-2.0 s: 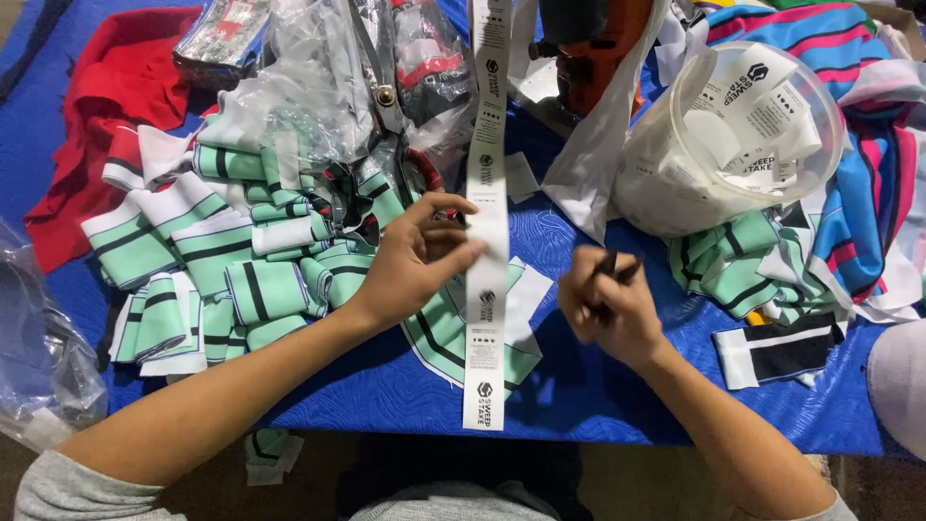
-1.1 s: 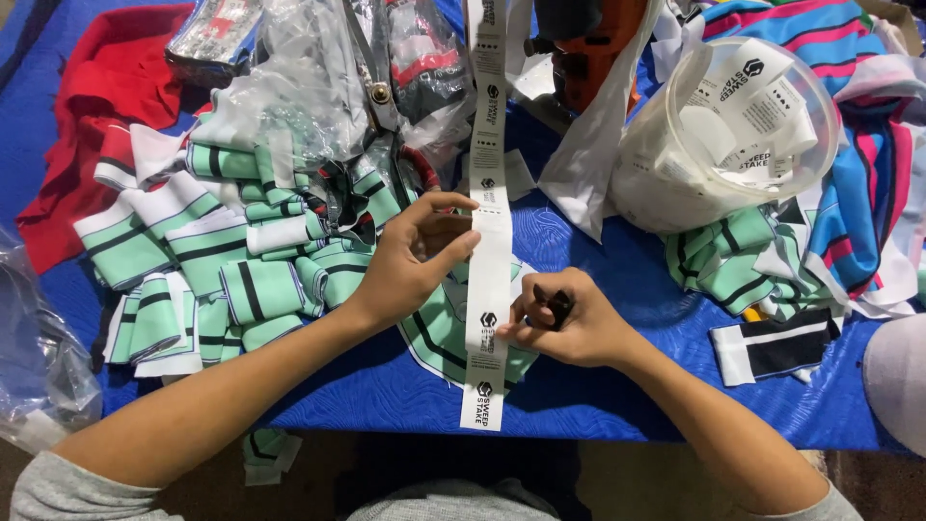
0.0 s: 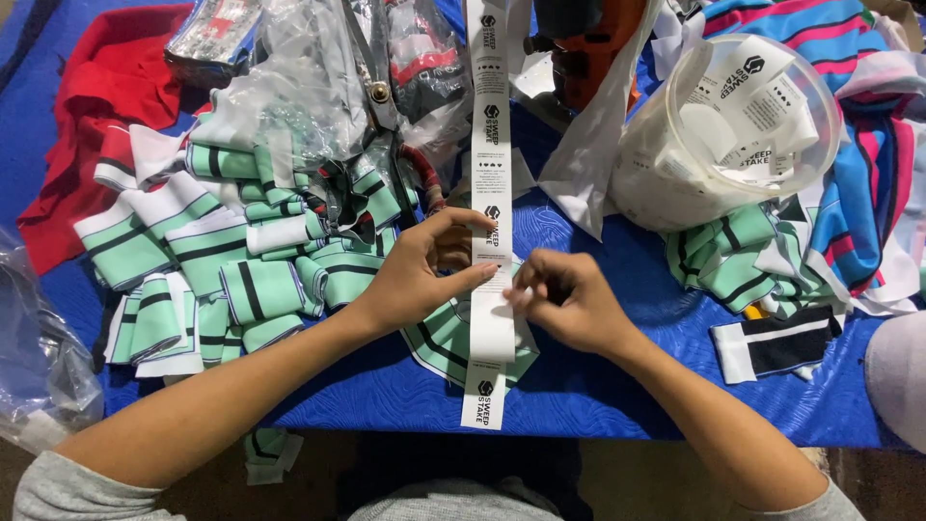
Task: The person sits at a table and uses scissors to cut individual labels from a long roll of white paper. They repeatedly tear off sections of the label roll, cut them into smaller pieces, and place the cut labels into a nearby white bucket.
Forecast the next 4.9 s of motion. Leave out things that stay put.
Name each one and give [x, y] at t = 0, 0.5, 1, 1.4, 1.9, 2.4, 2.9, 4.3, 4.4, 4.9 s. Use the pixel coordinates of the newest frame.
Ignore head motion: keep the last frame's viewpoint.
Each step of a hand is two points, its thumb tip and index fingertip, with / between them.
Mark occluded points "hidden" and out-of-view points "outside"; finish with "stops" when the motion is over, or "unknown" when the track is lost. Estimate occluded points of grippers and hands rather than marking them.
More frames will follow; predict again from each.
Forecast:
small black thread snips: [554, 289] [564, 241] [545, 230] [550, 252] [527, 258] [517, 272] [511, 271] stops
left hand: [494, 271]/[496, 220] [487, 271]/[489, 213] [481, 249]/[480, 204] [480, 262]/[490, 216] [488, 267]/[498, 207] [491, 279]/[501, 212] [490, 289]/[507, 230] stops
right hand: [508, 295]/[538, 302] [547, 233]/[524, 252] [559, 205]/[510, 237] [547, 236]/[515, 230] [532, 256]/[505, 241] [519, 276]/[493, 261] [512, 269]/[500, 290] [511, 270]/[542, 307] stops

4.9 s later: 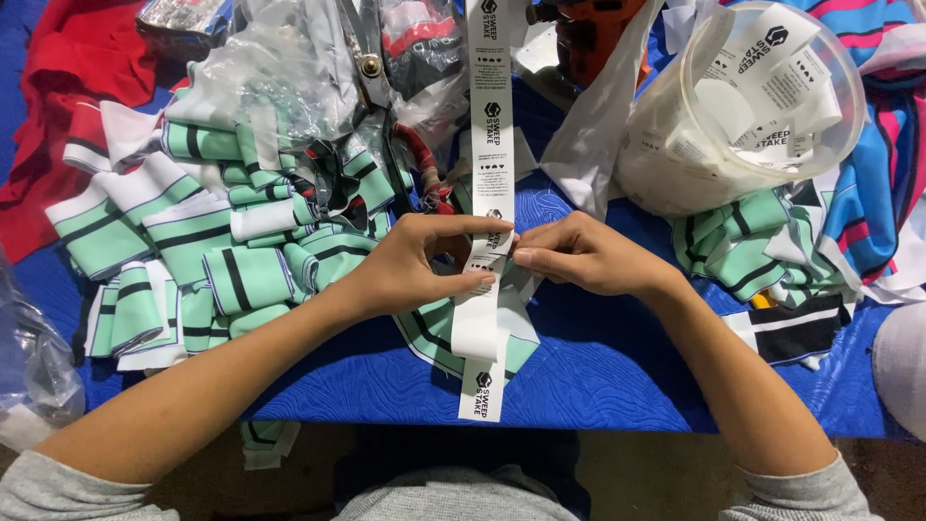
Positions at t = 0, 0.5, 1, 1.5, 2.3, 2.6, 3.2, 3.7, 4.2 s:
right hand: [508, 255]/[544, 295] [510, 256]/[538, 296] [508, 256]/[544, 295] [503, 259]/[543, 299] [501, 258]/[536, 294] [502, 257]/[538, 295] [500, 257]/[536, 296] [499, 259]/[527, 297] [499, 260]/[524, 298]

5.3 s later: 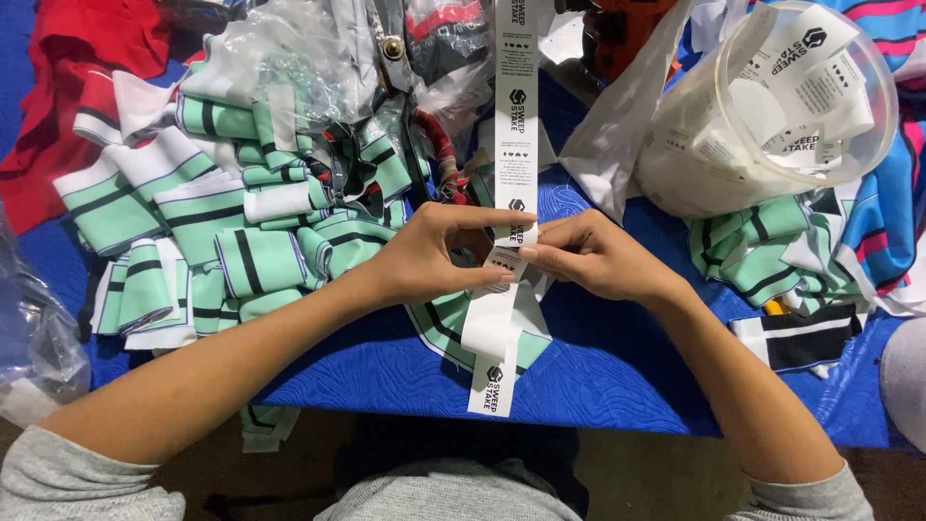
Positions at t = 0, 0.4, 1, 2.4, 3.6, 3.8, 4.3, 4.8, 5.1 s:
small black thread snips: [519, 250] [582, 224] [700, 185] [818, 106] [656, 159] [573, 210] [556, 264] [574, 234] [579, 210]
long white printed label strip: [517, 166] [482, 95] [487, 91] [512, 102] [527, 139] [525, 152] [515, 156] [502, 162] [503, 166]
cut white label piece: hidden [496, 313] [556, 200] [755, 88] [791, 87] stops
left hand: [505, 283]/[529, 217] [502, 241]/[503, 155] [491, 199]/[505, 175] [510, 248]/[519, 225] [519, 324]/[543, 304] [518, 313]/[552, 299] [500, 220]/[493, 179] [503, 226]/[512, 211] [500, 234]/[509, 222]
right hand: [518, 252]/[549, 291] [534, 250]/[533, 239] [674, 195]/[626, 203] [763, 81]/[770, 86] [661, 175]/[621, 149] [521, 220]/[557, 246] [501, 259]/[535, 272] [541, 222]/[559, 238] [565, 195]/[547, 215]

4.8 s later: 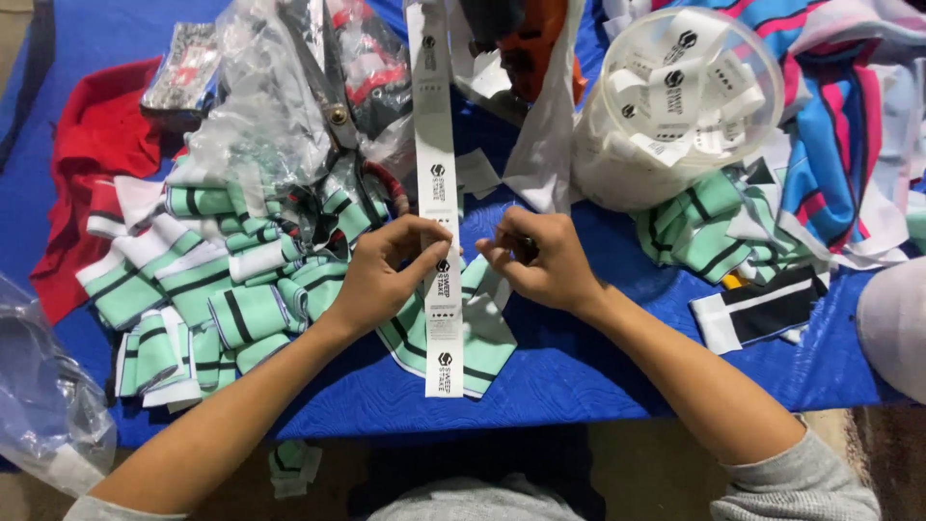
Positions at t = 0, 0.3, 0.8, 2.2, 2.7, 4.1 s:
small black thread snips: [515, 246] [516, 224] [531, 244] [557, 230] [577, 206] [560, 236]
long white printed label strip: [437, 195] [439, 199] [485, 206] [491, 188] [499, 181] [490, 167]
left hand: [449, 249]/[454, 235] [448, 257]/[454, 245] [521, 328]/[527, 301] [493, 211]/[494, 206] [517, 238]/[519, 192] [519, 245]/[525, 202]
right hand: [484, 241]/[502, 252] [499, 213]/[488, 233] [493, 260]/[524, 286] [513, 252]/[521, 240] [530, 223]/[532, 227] [571, 241]/[548, 233]

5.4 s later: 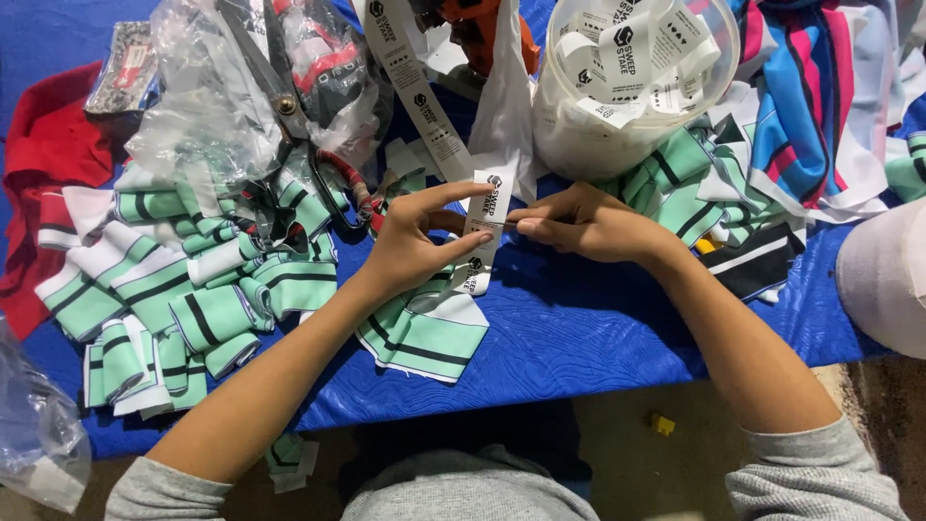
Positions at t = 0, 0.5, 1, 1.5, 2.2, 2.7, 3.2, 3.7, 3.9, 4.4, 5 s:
right hand: [525, 230]/[498, 225] [518, 226]/[498, 238] [528, 219]/[503, 221] [525, 227]/[505, 234] [521, 230]/[509, 250] [518, 230]/[501, 240] [516, 230]/[496, 232] [514, 227]/[519, 259] [511, 226]/[518, 260] [514, 227]/[508, 250] [515, 228]/[496, 232]

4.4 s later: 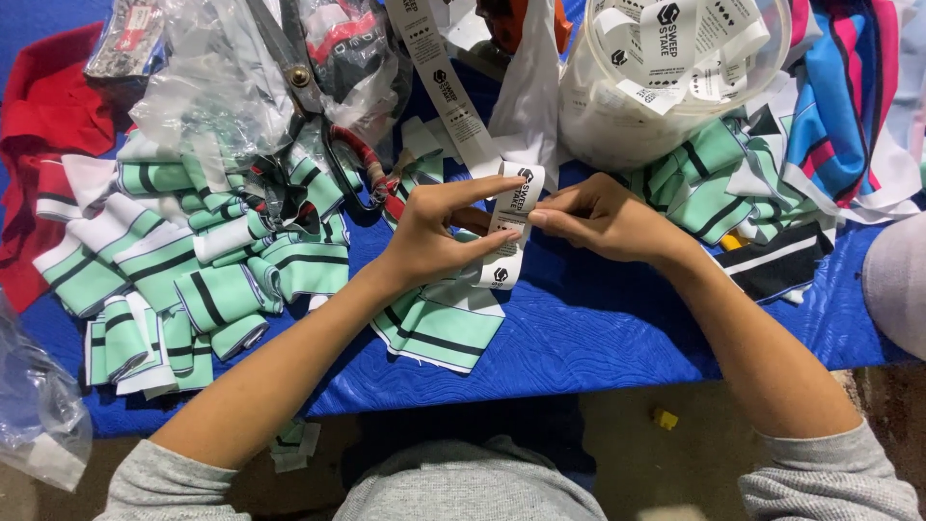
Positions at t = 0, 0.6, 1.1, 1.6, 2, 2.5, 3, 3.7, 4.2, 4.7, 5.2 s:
small black thread snips: [524, 217] [522, 217] [522, 218] [549, 213] [644, 141] [548, 190] [549, 199] [555, 217] [550, 186] [580, 133] [573, 145]
long white printed label strip: [462, 124] [461, 126] [461, 123] [447, 90] [447, 85] [448, 88] [449, 92] [452, 122] [470, 139] [522, 135] [459, 109]
cut white label piece: hidden hidden hidden [502, 207] [639, 27] [612, 33] stops
left hand: [514, 236]/[523, 175] [513, 239]/[523, 177] [515, 240]/[525, 175] [496, 190]/[489, 137] [482, 178]/[491, 139] [487, 181]/[492, 143] [472, 179]/[469, 129] [487, 190]/[481, 163] [530, 257]/[515, 211] [543, 295]/[571, 234] [473, 188]/[479, 142]
right hand: [536, 215]/[527, 238] [536, 216]/[515, 219] [532, 217]/[516, 221] [524, 222]/[502, 209] [663, 148]/[656, 44] [517, 214]/[520, 155] [528, 213]/[510, 206] [526, 224]/[506, 230] [530, 191]/[560, 240] [566, 130]/[553, 184] [553, 137]/[556, 181]

